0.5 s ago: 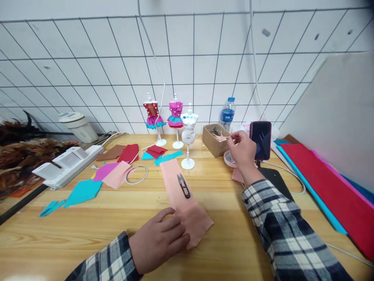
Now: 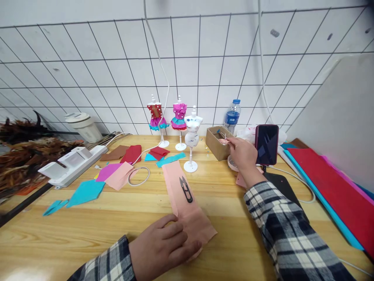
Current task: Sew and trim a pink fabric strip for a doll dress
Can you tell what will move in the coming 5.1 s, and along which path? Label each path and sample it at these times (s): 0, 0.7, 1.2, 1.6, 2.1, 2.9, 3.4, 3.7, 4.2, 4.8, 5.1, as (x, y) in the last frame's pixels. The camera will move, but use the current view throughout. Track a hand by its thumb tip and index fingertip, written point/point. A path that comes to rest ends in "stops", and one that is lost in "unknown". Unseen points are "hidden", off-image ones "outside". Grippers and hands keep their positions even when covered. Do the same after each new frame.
long pink fabric strip: (187, 208) (183, 206) (189, 210) (193, 211) (193, 211) (195, 212) (193, 214) stops
left hand: (188, 245)/(200, 242) (179, 248)/(196, 250) (176, 209)/(183, 197) (184, 218)/(187, 211) (188, 222)/(187, 212) (190, 222)/(189, 211) (189, 219)/(185, 208) (190, 227)/(186, 222) (194, 232)/(188, 225) (197, 231)/(190, 223) (196, 232)/(195, 211)
right hand: (231, 141)/(227, 137) (202, 236)/(195, 232) (224, 238)/(210, 235) (211, 271)/(213, 241) (218, 257)/(214, 224) (216, 251)/(220, 219) (215, 253)/(216, 227) (215, 250)/(215, 230) (217, 253)/(218, 235) (211, 258)/(207, 233) (207, 267)/(198, 240)

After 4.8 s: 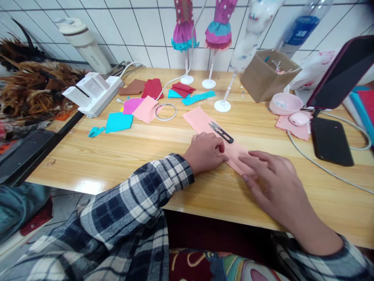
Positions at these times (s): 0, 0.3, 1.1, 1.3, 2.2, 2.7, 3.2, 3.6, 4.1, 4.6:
long pink fabric strip: (226, 148) (225, 148) (214, 134) (214, 134) (211, 133) (223, 143) (219, 131) (221, 129) (218, 128) (225, 132)
left hand: (227, 159)/(221, 153) (227, 160)/(227, 144) (243, 168)/(244, 148) (243, 168)/(244, 147) (244, 165)/(246, 141) (230, 180)/(228, 166) (237, 154)/(233, 154) (239, 146)/(237, 145) (236, 144)/(235, 146) (234, 147)/(233, 147)
right hand: (246, 175)/(241, 159) (238, 181)/(231, 164) (251, 170)/(256, 174) (259, 169)/(259, 168) (253, 179)/(259, 158) (247, 182)/(242, 181) (241, 160)/(241, 135) (246, 143)/(242, 134) (244, 144)/(241, 133) (252, 139)/(252, 139)

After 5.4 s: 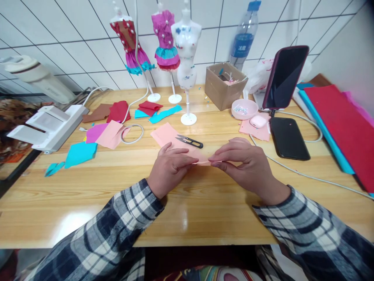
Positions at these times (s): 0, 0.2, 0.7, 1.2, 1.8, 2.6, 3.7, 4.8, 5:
long pink fabric strip: (188, 150) (190, 151) (194, 161) (190, 158) (190, 158) (187, 151) (184, 144) stops
black thread snips: (190, 141) (190, 141) (190, 141) (188, 140) (175, 140) (176, 141) (182, 135) stops
left hand: (192, 163)/(197, 163) (192, 163)/(197, 162) (182, 163)/(189, 151) (175, 152)/(167, 134) (160, 135)/(160, 127) (182, 165)/(184, 162) (179, 173)/(193, 179) (192, 179)/(189, 178) (190, 179)/(187, 179)
right hand: (212, 163)/(212, 164) (216, 158)/(213, 158) (217, 163)/(209, 160) (192, 141)/(193, 140) (184, 138)/(180, 137) (182, 141)/(183, 141) (196, 170)/(195, 169) stops

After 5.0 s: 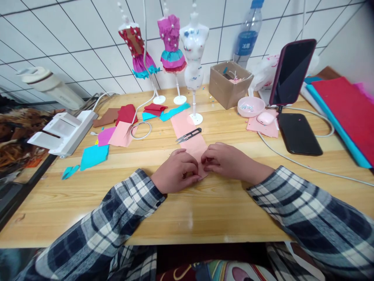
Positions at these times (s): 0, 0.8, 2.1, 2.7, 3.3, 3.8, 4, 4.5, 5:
thin white tape roll: (141, 130) (141, 130) (182, 148) (179, 150) (179, 152) (144, 131) (148, 137) stops
small white tape piece: hidden hidden hidden hidden (189, 162) (200, 156) (199, 159) (192, 169) (187, 159)
left hand: (201, 178)/(197, 178) (186, 156)/(190, 152) (188, 163)/(186, 164) (188, 162)/(186, 164) (189, 165)/(187, 168) (154, 139)/(153, 140) (160, 142)/(156, 135) (193, 170)/(194, 172) (190, 163)/(194, 164)
right hand: (207, 167)/(205, 166) (206, 167)/(203, 170) (193, 161)/(195, 150) (193, 161)/(195, 161) (196, 162)/(191, 162) (202, 158)/(201, 159) (199, 158)/(201, 161) (194, 168)/(195, 169) (200, 163)/(193, 160)

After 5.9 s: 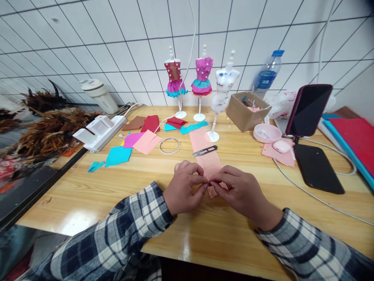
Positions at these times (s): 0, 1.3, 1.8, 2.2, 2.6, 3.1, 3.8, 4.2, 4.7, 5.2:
small white tape piece: (209, 182) (210, 182) (207, 181) (207, 181) (207, 179) (207, 181) (207, 183) (208, 184) (212, 181) (237, 149)
left hand: (207, 185)/(211, 187) (209, 185)/(210, 186) (206, 183)/(206, 186) (206, 183)/(206, 188) (207, 182)/(207, 187) (206, 181)/(206, 188) (206, 184)/(205, 191) (208, 186)/(207, 194) (208, 187)/(213, 191) (208, 190)/(216, 195)
right hand: (214, 182)/(211, 184) (214, 182)/(212, 185) (212, 182)/(208, 183) (211, 181)/(208, 182) (213, 180)/(207, 180) (212, 183)/(208, 182) (212, 184)/(209, 184) (212, 185)/(210, 187) (215, 182)/(214, 184) (235, 145)/(242, 150)

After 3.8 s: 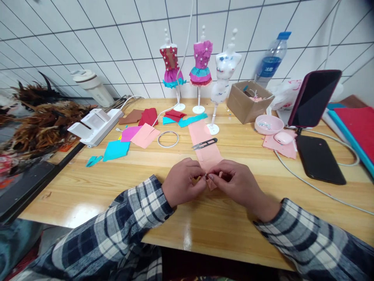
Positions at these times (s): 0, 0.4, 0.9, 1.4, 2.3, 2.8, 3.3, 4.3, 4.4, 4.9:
small white tape piece: (206, 176) (207, 177) (211, 174) (237, 140) (259, 88) (272, 94) hidden hidden hidden hidden
left hand: (205, 176)/(204, 183) (207, 179)/(206, 186) (207, 180)/(213, 183) (207, 182)/(215, 187) (202, 176)/(210, 179) (200, 175)/(208, 178) (196, 169)/(206, 170) (203, 175)/(209, 179) (205, 175)/(210, 179) (208, 179)/(213, 179)
right hand: (211, 176)/(208, 176) (211, 178)/(209, 179) (214, 175)/(213, 176) (235, 136)/(242, 141) (266, 90)/(260, 88) (264, 93)/(262, 88) unknown

